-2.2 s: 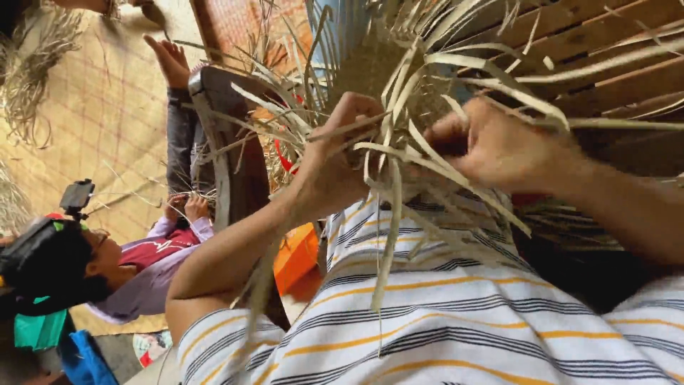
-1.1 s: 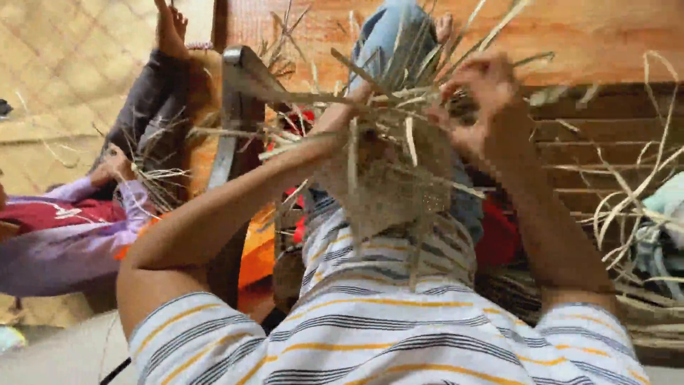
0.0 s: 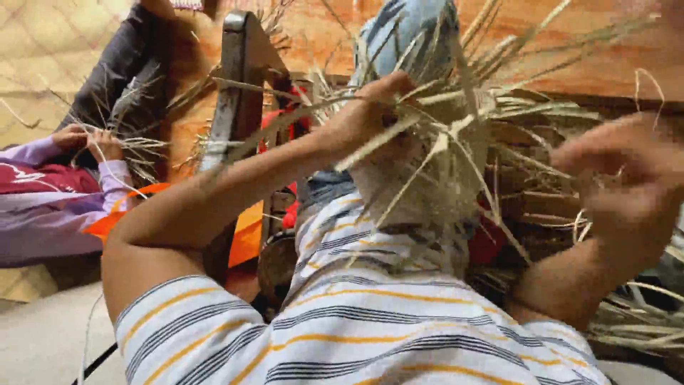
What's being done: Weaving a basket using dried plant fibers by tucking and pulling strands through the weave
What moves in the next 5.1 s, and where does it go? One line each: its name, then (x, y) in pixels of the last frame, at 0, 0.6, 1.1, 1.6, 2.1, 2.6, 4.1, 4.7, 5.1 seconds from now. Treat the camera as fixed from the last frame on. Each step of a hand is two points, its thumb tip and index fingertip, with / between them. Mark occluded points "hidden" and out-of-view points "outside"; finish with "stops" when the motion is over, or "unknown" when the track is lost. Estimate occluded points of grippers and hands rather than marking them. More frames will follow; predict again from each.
partly woven dried fiber basket: (417, 155) (422, 152) (426, 153) (427, 152) (413, 155) (413, 155) (423, 148) (431, 149) (442, 151)
left hand: (410, 145)/(414, 106) (397, 153)/(401, 118) (418, 164)/(418, 122) (415, 157)/(406, 157) (407, 150)/(411, 142) (412, 146)/(411, 141) (406, 165)/(400, 168) (409, 176)/(398, 174) (420, 176)/(417, 168)
right hand: (572, 139)/(571, 151) (435, 167)/(460, 164) (426, 184)/(428, 170) (445, 179)/(457, 177) (412, 176)/(408, 164) (404, 143)/(408, 116) (412, 172)/(419, 169) (426, 180)/(431, 179) (432, 174)/(444, 177)

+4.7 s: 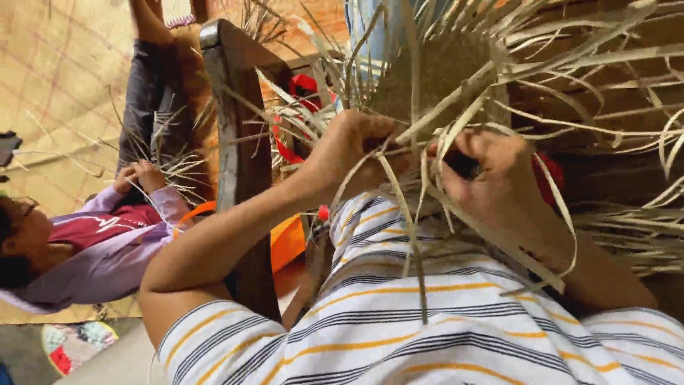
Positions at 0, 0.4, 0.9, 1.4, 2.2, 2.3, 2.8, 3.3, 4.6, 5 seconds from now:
partly woven dried fiber basket: (433, 123) (444, 125) (440, 120) (438, 126) (439, 126) (442, 124) (439, 126) (453, 114) (464, 114) (461, 116)
left hand: (412, 163)/(399, 164) (423, 161)/(416, 156) (421, 157)/(411, 124) (422, 154)/(396, 121) (434, 156)/(403, 123) (426, 156)/(402, 127) (432, 164)/(427, 146) (424, 152)/(425, 117) (457, 150)/(441, 112) (448, 138)/(436, 90)
right hand: (437, 158)/(442, 155) (440, 151)/(455, 152) (439, 156)/(433, 140) (442, 168)/(433, 150) (442, 178)/(443, 172) (435, 180)/(438, 173) (443, 172)/(445, 155) (463, 136)/(451, 107) (471, 124)/(472, 120) (457, 156)/(461, 156)

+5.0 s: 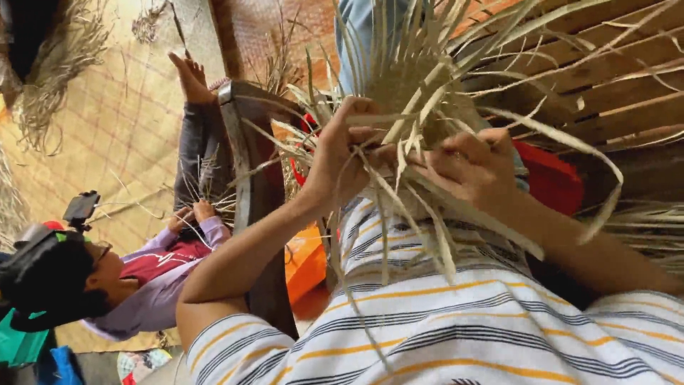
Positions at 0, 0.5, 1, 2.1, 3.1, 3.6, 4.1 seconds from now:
partly woven dried fiber basket: (411, 128) (409, 132) (414, 126) (417, 133) (408, 143) stops
left hand: (402, 148)/(384, 110) (398, 152)/(375, 122) (412, 153)/(392, 127) (411, 159)/(399, 132) (408, 164)/(402, 163) (410, 169)/(392, 157) (409, 163)/(398, 148)
right hand: (417, 163)/(420, 163) (420, 167)/(422, 160) (430, 147)/(430, 138) (436, 150)/(438, 136) (443, 173)/(432, 178) (444, 192)/(436, 175) (425, 184)/(437, 166)

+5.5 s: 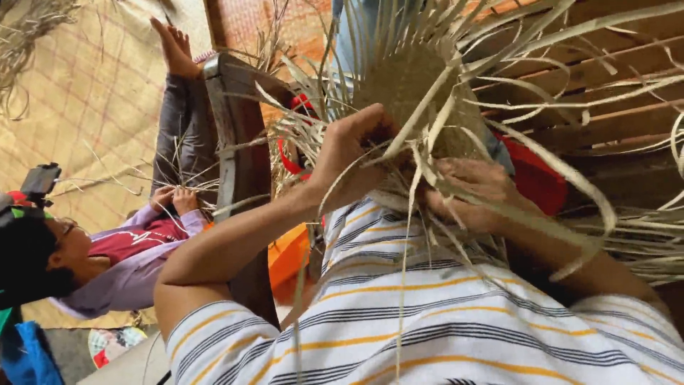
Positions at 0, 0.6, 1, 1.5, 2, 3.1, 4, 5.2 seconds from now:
partly woven dried fiber basket: (417, 128) (401, 133) (384, 144) (372, 150) (379, 142) (396, 137) (388, 152) (383, 140)
left hand: (407, 154)/(399, 144) (406, 157)/(394, 116) (379, 131)/(385, 132) (296, 82)/(297, 83) (403, 146)/(384, 139) (402, 150)/(382, 152) (394, 145)/(371, 149) (383, 148)/(376, 151)
right hand: (439, 189)/(436, 187) (373, 240)/(367, 227) (401, 195)/(384, 191) (394, 179)/(389, 189) (391, 200)/(386, 193) (414, 156)/(426, 141) (282, 191)/(263, 176) (368, 168)/(388, 161)

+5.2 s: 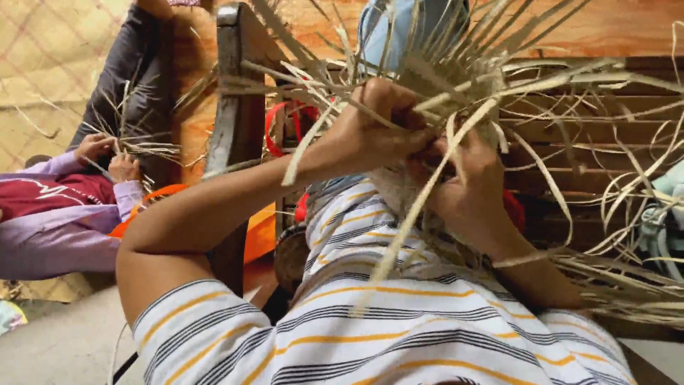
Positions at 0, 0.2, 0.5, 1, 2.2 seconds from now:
partly woven dried fiber basket: (433, 134) (434, 134) (434, 134) (434, 129) (460, 125)
left hand: (434, 142)/(424, 143) (433, 144)/(426, 146) (434, 144)/(423, 149) (427, 151)/(419, 153) (457, 160)/(428, 166)
right hand: (406, 159)/(428, 157) (432, 155)/(438, 154) (433, 160)/(443, 154) (439, 151)/(446, 145) (453, 162)/(459, 144)

